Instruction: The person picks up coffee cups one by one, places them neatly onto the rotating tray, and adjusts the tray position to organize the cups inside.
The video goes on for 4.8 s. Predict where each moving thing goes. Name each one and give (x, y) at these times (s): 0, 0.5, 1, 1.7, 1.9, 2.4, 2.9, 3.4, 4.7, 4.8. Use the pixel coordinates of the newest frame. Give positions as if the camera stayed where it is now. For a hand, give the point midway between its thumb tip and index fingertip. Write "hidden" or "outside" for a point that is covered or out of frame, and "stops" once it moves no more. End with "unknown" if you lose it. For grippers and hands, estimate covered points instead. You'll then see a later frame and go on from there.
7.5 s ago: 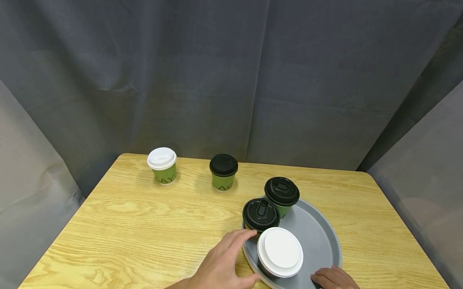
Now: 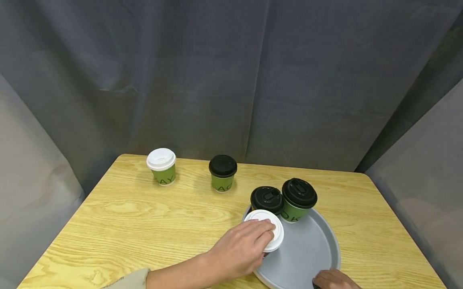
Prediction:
left hand: (271, 240) (270, 238) (271, 238) (270, 235) (274, 237) (232, 200) (214, 198) (193, 190) (172, 181) (170, 180)

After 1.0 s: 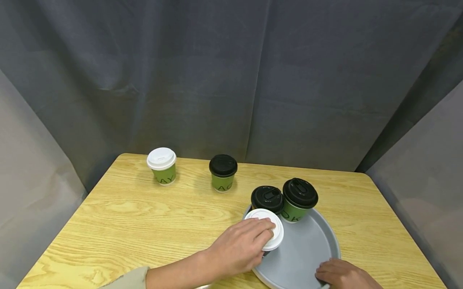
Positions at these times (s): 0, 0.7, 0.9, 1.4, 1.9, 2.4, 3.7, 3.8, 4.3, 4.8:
left hand: (271, 238) (271, 235) (274, 237) (232, 200) (215, 198) (194, 190) (172, 181) (171, 180) (169, 172) (170, 166)

